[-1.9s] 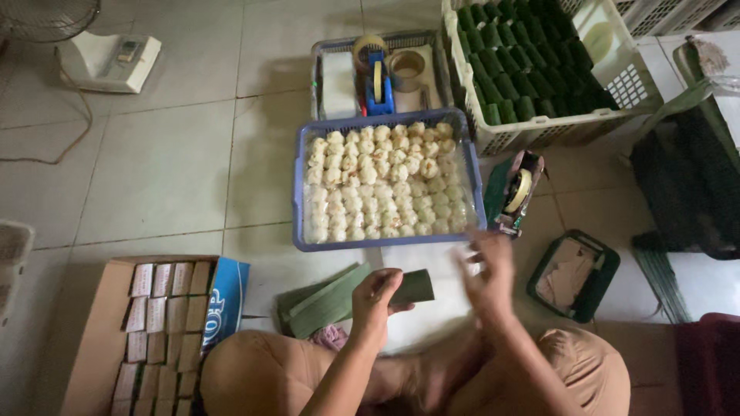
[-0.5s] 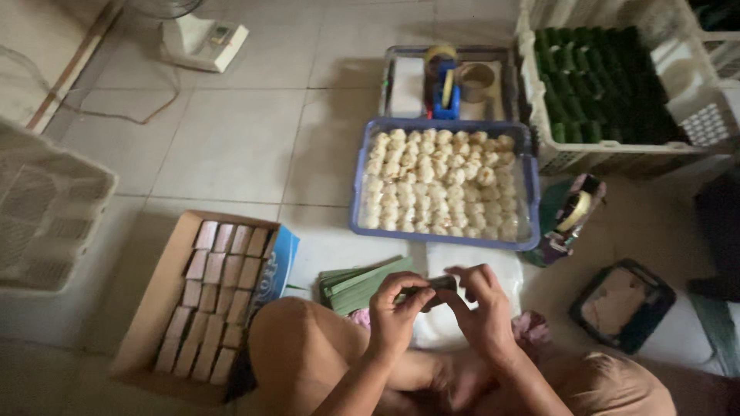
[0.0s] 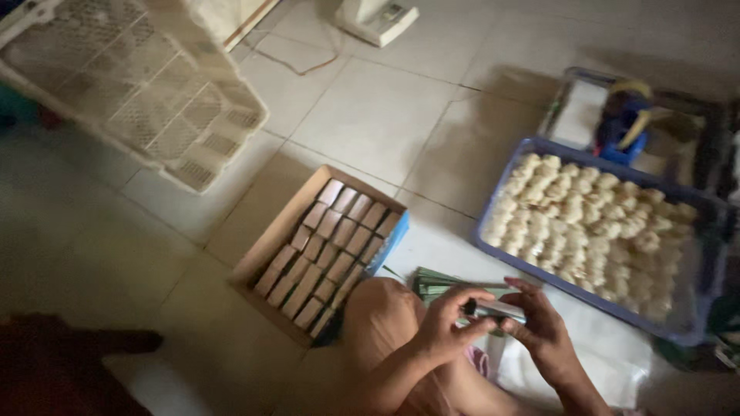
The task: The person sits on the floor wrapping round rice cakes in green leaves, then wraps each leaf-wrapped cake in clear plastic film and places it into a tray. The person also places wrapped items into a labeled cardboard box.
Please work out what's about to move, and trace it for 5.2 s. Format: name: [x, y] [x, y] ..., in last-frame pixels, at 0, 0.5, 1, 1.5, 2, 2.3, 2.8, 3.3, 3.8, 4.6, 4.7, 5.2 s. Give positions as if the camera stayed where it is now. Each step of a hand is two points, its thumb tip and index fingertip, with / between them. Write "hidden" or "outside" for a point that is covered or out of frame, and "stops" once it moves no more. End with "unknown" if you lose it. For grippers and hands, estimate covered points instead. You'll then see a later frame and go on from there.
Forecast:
leaf-wrapped rice cake packet: [495, 310] [314, 263] [324, 258] stops
round white rice cake: hidden hidden hidden hidden [653, 242] [653, 242] [653, 242] [653, 242] [653, 242] [653, 242] [653, 242] [638, 281]
clear plastic film sheet: hidden hidden [551, 368] [543, 354] [566, 344] [593, 334] [597, 223] [643, 227] [642, 284] [625, 295] [612, 259] [657, 276]
left hand: [495, 324]/[492, 296] [332, 259]/[318, 253] [401, 253]/[391, 247] [542, 365]/[526, 325] [574, 378]/[567, 329] [594, 376]/[607, 312] [569, 218]/[562, 215] [638, 244]/[638, 238] [626, 297]/[629, 294] [603, 282]/[596, 282] [588, 245]/[584, 245] [653, 291]/[654, 280]
right hand: [504, 322]/[509, 283] [514, 303]/[527, 274] [603, 340]/[610, 330] [548, 368]/[556, 369] [553, 347]/[558, 343] [583, 361]/[587, 352] [660, 332]/[664, 321] [627, 324]/[622, 320] [638, 313]/[656, 303] [630, 311]/[646, 296] [647, 322]/[676, 307] [648, 336]/[670, 321]

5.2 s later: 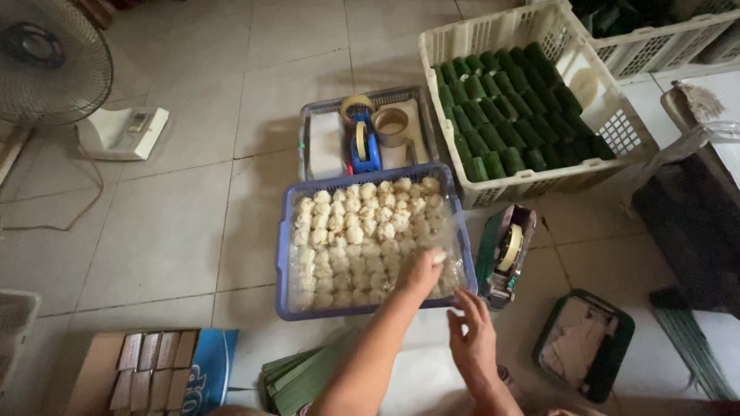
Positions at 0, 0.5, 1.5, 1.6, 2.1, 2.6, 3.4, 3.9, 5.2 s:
green leaf wrapper: hidden hidden hidden hidden [315, 374] [318, 373] outside [356, 398] [423, 335]
round white rice cake: [437, 255] [401, 335] [351, 409] [361, 409] [382, 381] [397, 363] [338, 397] hidden hidden
clear plastic film sheet: [437, 250] [401, 323] [352, 396] [354, 401] [377, 378] [391, 362] [335, 400] hidden hidden
clear plastic film sheet: hidden hidden hidden hidden hidden hidden hidden [419, 351] [383, 325]
left hand: [448, 260]/[446, 249] [389, 327]/[395, 319] outside/[364, 393] outside/[372, 391] [382, 367]/[394, 365] [287, 376]/[279, 379] [310, 371]/[350, 374] [365, 378]/[364, 366] [392, 324]/[377, 332]
right hand: [450, 311]/[455, 288] [405, 352]/[413, 319] outside/[380, 411] outside/[377, 405] [393, 403]/[397, 366] [406, 377]/[406, 356] [344, 402]/[346, 382] [374, 396]/[376, 379] [426, 326]/[437, 313]

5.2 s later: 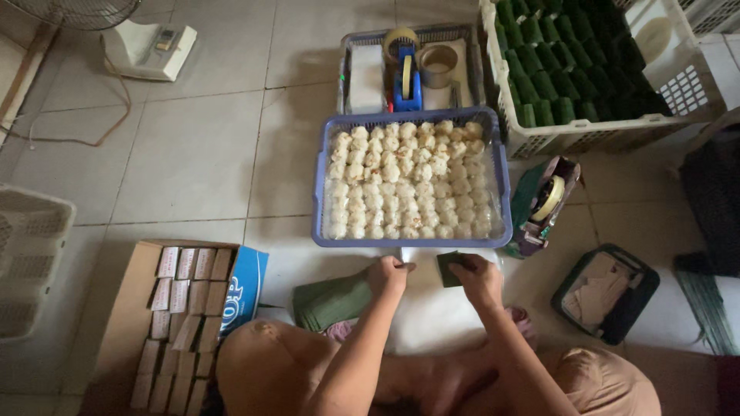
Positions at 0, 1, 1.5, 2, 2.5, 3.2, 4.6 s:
green leaf wrapper: [452, 269] [396, 286] [405, 301] [405, 312] [413, 312] [393, 327] [437, 310]
clear plastic film sheet: [409, 260] [369, 290] [408, 287] [402, 309] [412, 306] [398, 318] [437, 307]
small pink paper label: hidden hidden hidden hidden [587, 302] [463, 310] hidden
left hand: [419, 260]/[403, 266] [362, 282]/[361, 281] [410, 293]/[410, 280] [411, 302]/[408, 289] [420, 303]/[413, 278] [403, 318]/[394, 282] [427, 289]/[432, 291]
right hand: [452, 264]/[462, 254] [409, 277]/[419, 273] [431, 288]/[425, 284] [558, 283]/[565, 290] [576, 292]/[592, 294] [480, 303]/[478, 289] [536, 240]/[545, 237]

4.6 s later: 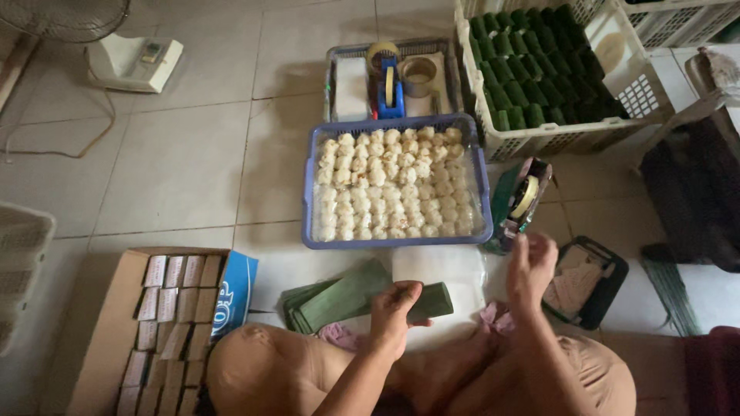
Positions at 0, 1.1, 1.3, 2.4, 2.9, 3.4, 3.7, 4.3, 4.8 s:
green leaf wrapper: [425, 302] [410, 293] [402, 297] [407, 292] [374, 312] [264, 311] [145, 341] [153, 339] [159, 337]
clear plastic film sheet: [425, 302] [409, 289] [402, 297] [407, 292] hidden hidden hidden hidden hidden
small pink paper label: hidden [406, 285] [406, 286] [407, 290] [330, 302] [253, 313] [136, 341] [147, 341] [156, 340]
left hand: [416, 285]/[421, 287] [414, 307]/[408, 302] [402, 308]/[395, 299] [410, 316]/[409, 308] [376, 326]/[368, 314] [268, 317]/[255, 298] [161, 335]/[136, 340] [191, 310]/[162, 311] [390, 310]/[384, 312]
right hand: [515, 235]/[523, 232] [508, 231]/[515, 235] [511, 233]/[510, 235] [426, 304]/[428, 311] [395, 317]/[386, 292] [304, 325]/[291, 262] [307, 315]/[299, 268] [407, 288]/[410, 261] [439, 297]/[440, 283]

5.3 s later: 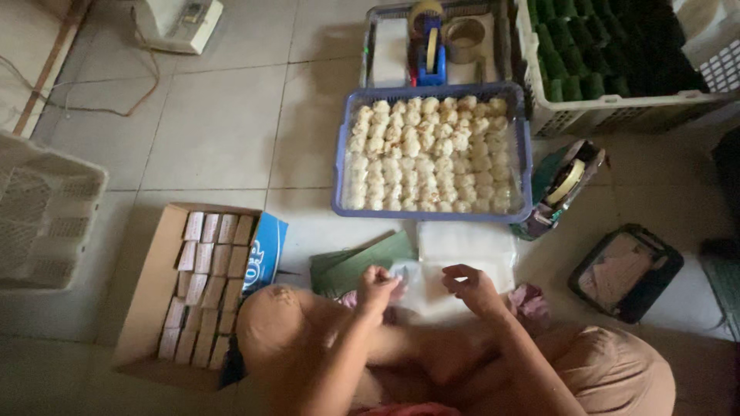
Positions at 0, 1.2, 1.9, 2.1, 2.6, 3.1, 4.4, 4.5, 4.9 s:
green leaf wrapper: hidden hidden hidden hidden hidden [344, 267] [369, 273] [377, 282] [421, 284]
round white rice cake: [481, 125] [490, 122] [457, 221] [439, 227] [400, 259] [409, 258] [418, 269] [409, 271] hidden
clear plastic film sheet: [416, 283] [490, 113] [455, 204] [430, 225] [406, 246] [409, 242] [407, 270] [403, 272] hidden
left hand: [402, 274]/[391, 273] [498, 130]/[498, 131] [447, 225]/[450, 224] [411, 222]/[426, 210] [386, 245]/[400, 230] [420, 263]/[420, 249] [359, 257]/[370, 255] [359, 253]/[380, 254] [398, 253]/[414, 257]
right hand: [443, 279]/[442, 270] [429, 276]/[427, 263] [455, 231]/[469, 209] [436, 244]/[450, 215] [409, 261]/[414, 250] [411, 277]/[425, 252] [429, 270]/[422, 257] [417, 273]/[411, 260] [425, 284]/[425, 275]

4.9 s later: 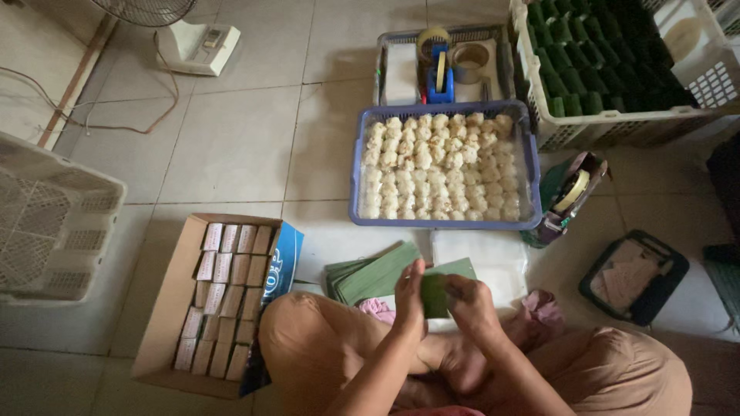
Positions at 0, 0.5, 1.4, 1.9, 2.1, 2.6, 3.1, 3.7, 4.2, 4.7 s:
green leaf wrapper: [439, 290] [438, 268] [458, 267] [465, 251] [458, 252] [464, 252] [450, 263] [445, 271] [461, 267] [446, 263]
clear plastic film sheet: hidden [482, 248] [482, 248] [431, 244] [433, 248] [402, 262] [448, 254] [442, 272] [458, 269] [445, 264]
small pink paper label: hidden hidden hidden hidden hidden hidden hidden hidden [633, 268] [627, 253]
left hand: [416, 261]/[430, 265] [440, 271]/[431, 254] [445, 253]/[440, 251] [438, 242]/[431, 239] [434, 238]/[430, 240] [400, 259]/[397, 248] [448, 264]/[442, 242] [449, 266]/[449, 256] [464, 264]/[463, 247] [455, 261]/[444, 238]
right hand: [442, 290]/[441, 283] [444, 277]/[455, 257] [462, 266]/[472, 248] [467, 251]/[479, 235] [459, 256]/[467, 237] [469, 250]/[478, 240] [470, 265]/[473, 258] [596, 266]/[602, 270] [601, 271]/[621, 269] [636, 248]/[634, 244]

